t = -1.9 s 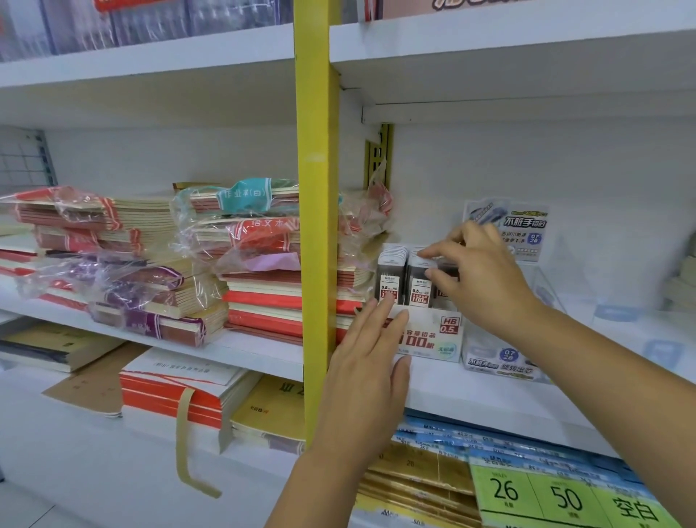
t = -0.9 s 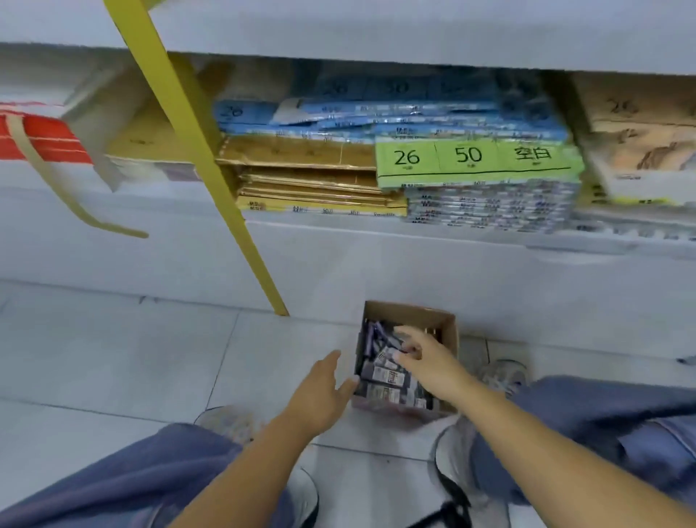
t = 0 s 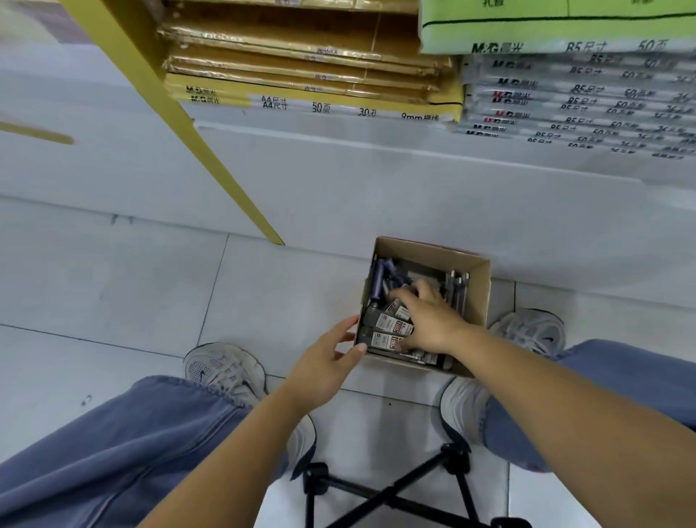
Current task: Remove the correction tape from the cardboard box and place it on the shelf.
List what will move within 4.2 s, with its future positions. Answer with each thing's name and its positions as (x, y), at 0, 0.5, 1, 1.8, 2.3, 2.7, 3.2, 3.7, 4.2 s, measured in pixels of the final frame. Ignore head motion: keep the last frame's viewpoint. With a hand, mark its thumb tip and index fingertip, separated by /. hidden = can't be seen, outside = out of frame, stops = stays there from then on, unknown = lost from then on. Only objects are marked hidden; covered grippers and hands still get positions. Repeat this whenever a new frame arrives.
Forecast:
bunch of pencil lead cases: (389, 329) (387, 332) (397, 322) (397, 333) (422, 323) (452, 296) (488, 211) hidden hidden
left hand: (363, 342)/(359, 313) (362, 342)/(358, 313) (363, 341)/(363, 313) (363, 341)/(359, 312) (403, 298)/(394, 246) (408, 232)/(406, 225) (445, 240)/(435, 186) (353, 56)/outside unknown
right hand: (393, 349)/(389, 294) (391, 347)/(389, 312) (401, 335)/(405, 322) (396, 354)/(393, 321) (413, 341)/(412, 313) (456, 316)/(435, 245) (474, 248)/(449, 90) unknown

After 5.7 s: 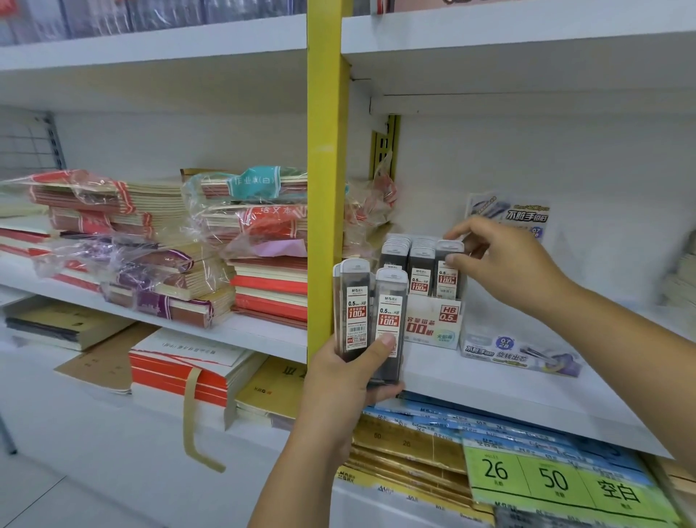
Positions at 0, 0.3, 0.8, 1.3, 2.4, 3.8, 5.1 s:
bunch of pencil lead cases: (372, 320) (378, 320) (383, 329) (379, 324) (389, 326) (393, 331) (378, 313)
clear pencil lead case: (389, 321) (395, 323) (426, 313) (462, 255) (453, 260) hidden hidden
clear pencil lead case: hidden hidden hidden hidden (417, 339) (455, 257) hidden
left hand: (394, 344)/(382, 324) (399, 344)/(387, 325) (415, 351)/(404, 331) (395, 341)/(388, 326) (410, 341)/(406, 327) (414, 340)/(419, 332) (393, 324)/(405, 326)
right hand: (444, 259)/(444, 241) (456, 248)/(453, 234) (418, 297)/(419, 272) (456, 244)/(465, 217) (408, 311)/(398, 280) (416, 300)/(406, 261) (461, 269)/(455, 246)

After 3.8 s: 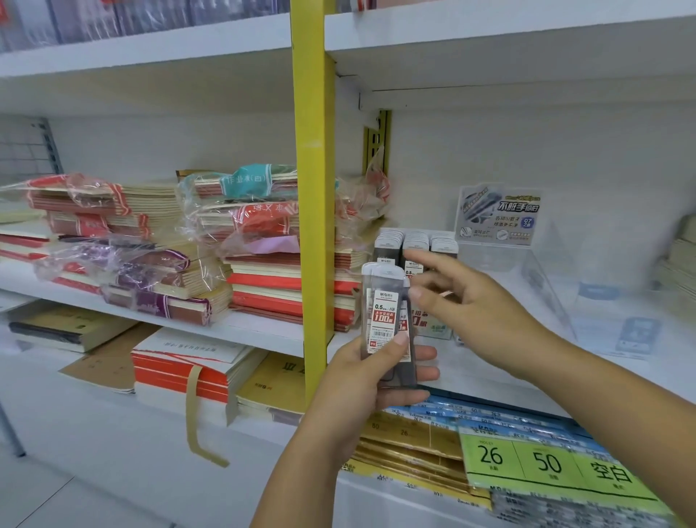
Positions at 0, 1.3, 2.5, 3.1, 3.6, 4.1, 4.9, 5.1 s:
bunch of pencil lead cases: (386, 322) (370, 305) hidden hidden hidden hidden hidden hidden
clear pencil lead case: hidden (378, 305) (386, 274) hidden hidden hidden hidden hidden
clear pencil lead case: hidden hidden (322, 306) (362, 306) (388, 265) (383, 277) hidden hidden
left hand: (406, 330)/(412, 323) (384, 315)/(397, 317) (322, 307)/(352, 321) (361, 312)/(390, 328) (396, 330)/(383, 284) (398, 337)/(388, 290) outside outside
right hand: (407, 291)/(396, 254) (453, 260)/(447, 237) (384, 260)/(390, 235) (361, 290)/(353, 262) (390, 250)/(385, 229) (389, 264)/(387, 235) outside outside

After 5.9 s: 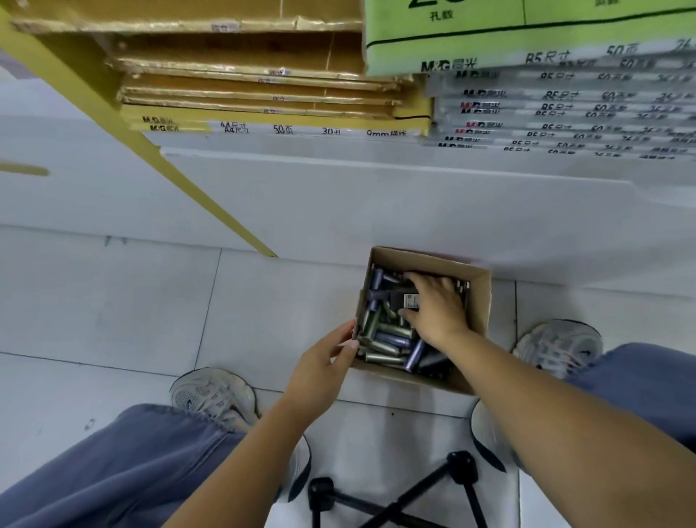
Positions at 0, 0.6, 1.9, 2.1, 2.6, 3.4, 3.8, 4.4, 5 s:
bunch of pencil lead cases: hidden hidden (433, 338) (430, 336) (430, 329) (422, 302) hidden hidden hidden
clear pencil lead case: (407, 300) (404, 303) (506, 342) (506, 343) (505, 345) (493, 335) hidden hidden hidden
left hand: (351, 340)/(363, 318) (353, 339)/(367, 319) (443, 325)/(436, 314) (451, 335)/(437, 314) (446, 329)/(441, 312) (485, 293)/(461, 275) unknown
right hand: (398, 307)/(406, 271) (395, 311)/(400, 298) (487, 318)/(489, 310) (486, 319)/(491, 312) (486, 320)/(489, 312) (441, 301)/(469, 276) unknown

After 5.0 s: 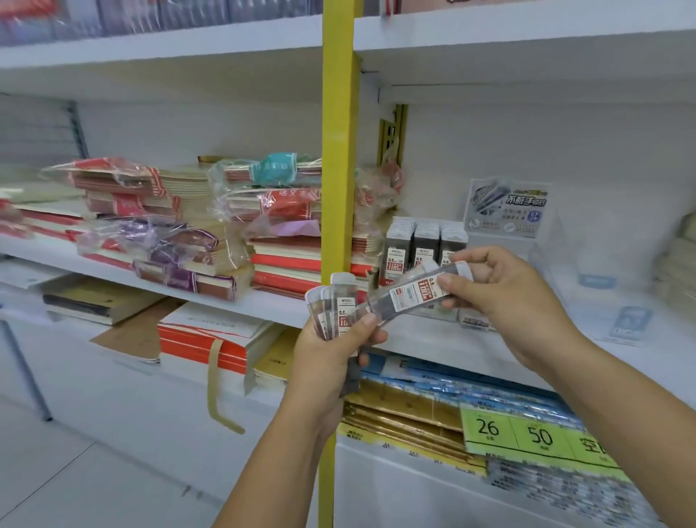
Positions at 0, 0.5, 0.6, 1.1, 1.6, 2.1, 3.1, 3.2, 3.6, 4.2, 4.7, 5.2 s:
bunch of pencil lead cases: (336, 321) (271, 311) (271, 310) (295, 311) (344, 313) (355, 314) (356, 324) (357, 323) (358, 322) (375, 323) hidden hidden
clear pencil lead case: (419, 292) (401, 250) (397, 260) stops
clear pencil lead case: hidden (330, 281) (331, 281) (354, 283) (442, 231) (421, 261) (418, 270) hidden hidden hidden hidden hidden
clear pencil lead case: hidden hidden hidden hidden hidden (365, 310) (438, 230) (428, 244) (421, 259) (421, 252) hidden hidden
clear pencil lead case: hidden hidden hidden hidden hidden hidden hidden hidden (366, 326) (392, 327) (428, 249) (423, 261)
left hand: (373, 319)/(366, 307) (303, 299)/(296, 288) (302, 299)/(296, 288) (327, 300)/(327, 290) (356, 303)/(374, 301) (372, 302)/(375, 288) (374, 299)/(383, 307) (374, 298)/(381, 307) (372, 307)/(380, 307) (399, 307)/(399, 294) (380, 302)/(389, 296) (381, 296)/(392, 302)
right hand: (441, 276)/(450, 259) (397, 235)/(399, 213) (391, 241)/(387, 221) (413, 239)/(394, 222) (456, 211)/(444, 188) (427, 248)/(428, 224) (442, 213)/(444, 191) (430, 225)/(433, 203) (420, 247)/(424, 225) (394, 288)/(386, 283) (435, 226)/(432, 217) (426, 246)/(434, 227)

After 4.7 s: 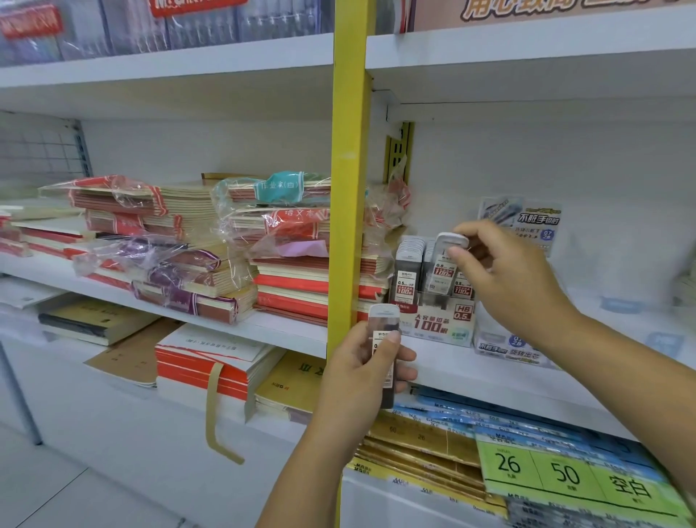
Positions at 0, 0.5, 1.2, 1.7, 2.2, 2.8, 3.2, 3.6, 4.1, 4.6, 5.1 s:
clear pencil lead case: (383, 353) (382, 348) (439, 293) (441, 280) (436, 286) hidden hidden hidden hidden hidden hidden
left hand: (393, 329)/(402, 322) (394, 322)/(405, 329) (418, 320)/(426, 307) (423, 338)/(415, 289) (422, 349)/(422, 305) outside outside outside outside outside outside
right hand: (450, 248)/(446, 238) (438, 267)/(446, 248) (463, 261)/(457, 261) (447, 255)/(446, 237) (451, 288)/(450, 247) outside outside outside outside stops

